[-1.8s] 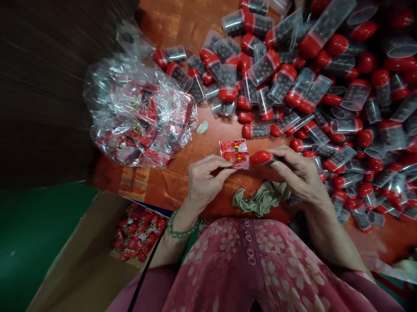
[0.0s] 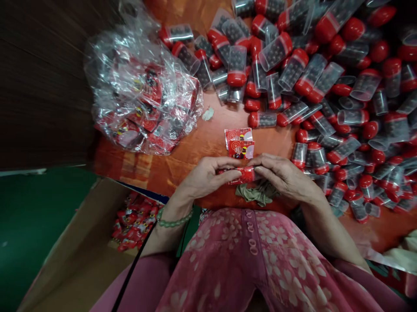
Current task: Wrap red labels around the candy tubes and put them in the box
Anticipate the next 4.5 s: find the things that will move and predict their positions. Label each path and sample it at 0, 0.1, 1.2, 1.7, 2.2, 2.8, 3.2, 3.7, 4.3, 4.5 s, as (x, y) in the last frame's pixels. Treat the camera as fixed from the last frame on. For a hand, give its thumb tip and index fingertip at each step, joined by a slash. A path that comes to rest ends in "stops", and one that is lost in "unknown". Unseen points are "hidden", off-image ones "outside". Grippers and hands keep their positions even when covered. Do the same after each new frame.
red-capped clear candy tube: (255, 173) (257, 170) (248, 156) (247, 152) (247, 148) (244, 156) (164, 198) hidden hidden hidden
red printed label sleeve: (235, 174) (236, 169) (226, 137) (228, 130) (234, 135) (237, 151) (166, 196) hidden hidden hidden
left hand: (241, 173)/(243, 167) (230, 175)/(237, 151) (242, 148)/(246, 148) (246, 147)/(247, 138) (253, 148)/(255, 142) (253, 157)/(263, 159) (172, 193)/(189, 179) (185, 208)/(165, 190) (256, 183)/(244, 190) (255, 175)/(253, 158)
right hand: (255, 169)/(243, 170) (259, 165)/(247, 165) (248, 164)/(243, 148) (249, 160)/(246, 148) (254, 159)/(249, 149) (252, 167)/(261, 162) (239, 195)/(242, 178) (266, 193)/(255, 185) (268, 139)/(261, 138) (264, 123)/(254, 112)

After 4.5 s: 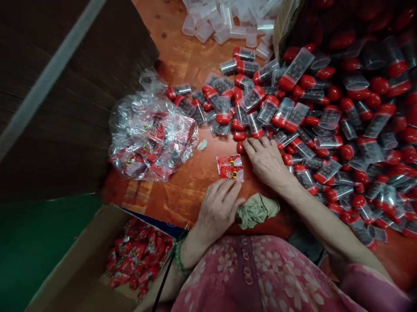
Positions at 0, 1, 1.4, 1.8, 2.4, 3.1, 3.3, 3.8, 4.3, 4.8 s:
red-capped clear candy tube: (246, 146) (262, 184) (259, 192) (252, 166) (250, 164) (239, 203) (244, 201) stops
red printed label sleeve: (231, 174) (237, 185) (237, 200) (213, 175) (212, 190) (217, 207) (218, 208) (222, 206) stops
left hand: (245, 199)/(242, 183) (244, 195)/(240, 169) (241, 198)/(237, 204) (212, 177)/(214, 185) (217, 194)/(211, 195) (223, 209)/(220, 209) (225, 210)/(222, 209) (232, 211)/(229, 209) (234, 209)/(231, 208) (233, 207)/(231, 209)
right hand: (250, 151)/(242, 142) (242, 186)/(245, 188) (239, 202)/(253, 200) (234, 166)/(244, 170) (236, 169)/(244, 161) (232, 215)/(217, 203) (236, 213)/(221, 200) (240, 213)/(227, 213) (246, 211)/(225, 203) (242, 216)/(229, 205)

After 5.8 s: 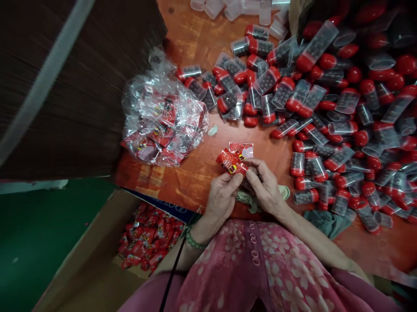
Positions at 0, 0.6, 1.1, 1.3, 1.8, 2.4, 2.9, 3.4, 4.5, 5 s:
red-capped clear candy tube: (248, 171) (246, 168) (241, 166) (241, 163) (239, 162) (241, 155) (236, 160) (121, 232) hidden hidden
red printed label sleeve: (231, 162) (230, 150) (224, 151) (225, 147) (222, 152) (231, 147) (234, 157) (124, 237) hidden hidden
red-capped clear candy tube: (284, 128) (284, 128) (284, 128) (284, 128) (284, 128) (284, 128) (284, 128) (284, 128) (281, 131) (281, 144)
left hand: (244, 173)/(246, 172) (243, 160)/(242, 158) (238, 156)/(249, 155) (236, 155)/(243, 152) (241, 156)/(241, 154) (241, 156)/(248, 154) (241, 163)/(250, 161) (181, 204)/(188, 186) (248, 170)/(240, 156) (235, 160)/(239, 157)
right hand: (245, 173)/(241, 163) (243, 181)/(242, 163) (243, 175)/(240, 163) (241, 174)/(241, 162) (242, 174)/(238, 161) (241, 165)/(247, 159) (239, 174)/(248, 171) (259, 200)/(254, 182) (283, 133)/(274, 127) (267, 151)/(270, 146)

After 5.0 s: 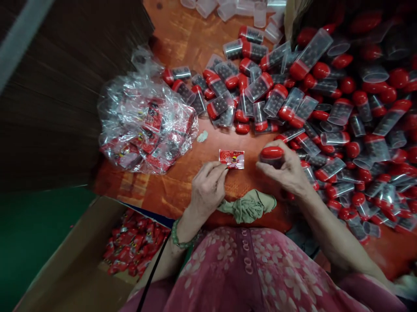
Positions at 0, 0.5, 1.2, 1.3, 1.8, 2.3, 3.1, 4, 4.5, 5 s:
red-capped clear candy tube: (272, 156) (257, 179) (247, 187) (248, 184) (257, 178) (248, 200) (244, 197) (244, 209) (242, 216) (232, 221)
red printed label sleeve: (225, 166) (234, 190) (228, 190) (228, 192) (231, 193) (228, 201) (224, 198) (227, 208) (223, 214) (216, 219)
left hand: (225, 171)/(230, 167) (233, 188)/(240, 183) (239, 195)/(235, 193) (241, 201)/(237, 189) (232, 197)/(228, 197) (232, 203)/(229, 203) (234, 202)/(233, 198) (242, 220)/(242, 207) (235, 224)/(234, 219) (231, 225)/(232, 216)
right hand: (257, 164)/(261, 158) (237, 188)/(249, 178) (240, 192)/(238, 187) (241, 190)/(238, 186) (249, 190)/(244, 184) (243, 209)/(234, 199) (239, 208)/(237, 202) (233, 202)/(241, 208) (249, 220)/(244, 207) (237, 228)/(231, 217)

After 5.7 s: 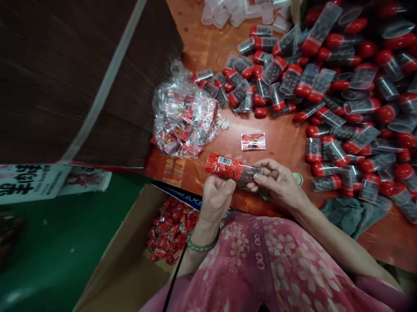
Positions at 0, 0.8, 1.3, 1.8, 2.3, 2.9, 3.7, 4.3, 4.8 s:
red-capped clear candy tube: (244, 172) (244, 162) (187, 187) hidden hidden hidden hidden hidden hidden
red printed label sleeve: (223, 166) (234, 157) (189, 187) hidden hidden hidden hidden hidden hidden
red-capped clear candy tube: (309, 112) (309, 112) (309, 112) (309, 112) (309, 112) (305, 108) (282, 145) (283, 151) (274, 163)
red printed label sleeve: hidden hidden hidden (252, 141) (254, 140) (249, 141) (256, 149) (262, 159) (259, 165)
left hand: (233, 178)/(236, 162) (247, 163)/(256, 162) (199, 184)/(203, 177) (175, 192)/(148, 185) (248, 148)/(258, 141) (251, 142)/(254, 141) (260, 149)/(259, 149) (262, 159)/(260, 159) (261, 165)/(261, 165)
right hand: (254, 177)/(254, 168) (246, 177)/(253, 170) (234, 196)/(241, 181) (265, 149)/(258, 146) (269, 144)/(264, 144) (302, 114)/(298, 108) (284, 151)/(272, 142) (286, 158)/(274, 147) (275, 167)/(268, 162)

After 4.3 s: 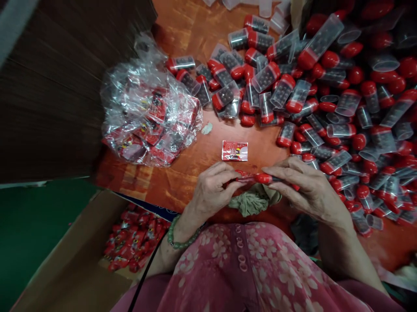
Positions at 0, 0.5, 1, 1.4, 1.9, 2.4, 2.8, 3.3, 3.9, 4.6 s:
red-capped clear candy tube: (270, 179) (258, 184) (249, 184) (260, 181) (267, 187) (259, 182) (242, 181) (234, 179) (235, 174) (238, 170)
red printed label sleeve: (245, 178) (241, 183) (233, 186) (239, 176) (245, 172) (238, 165) (222, 163) (213, 159) (222, 153) (237, 165)
left hand: (245, 180)/(244, 179) (244, 185)/(244, 184) (245, 194)/(242, 180) (240, 181)/(240, 188) (259, 193)/(257, 183) (256, 182)/(251, 175) (239, 172)/(246, 169) (231, 174)/(237, 166) (237, 168)/(242, 164) (242, 175)/(247, 180)
right hand: (272, 186)/(260, 172) (258, 190)/(251, 181) (251, 188)/(242, 184) (257, 177)/(251, 175) (266, 183)/(257, 177) (255, 190)/(258, 172) (242, 188)/(243, 171) (236, 187)/(236, 174) (236, 183)/(238, 168) (239, 182)/(248, 174)

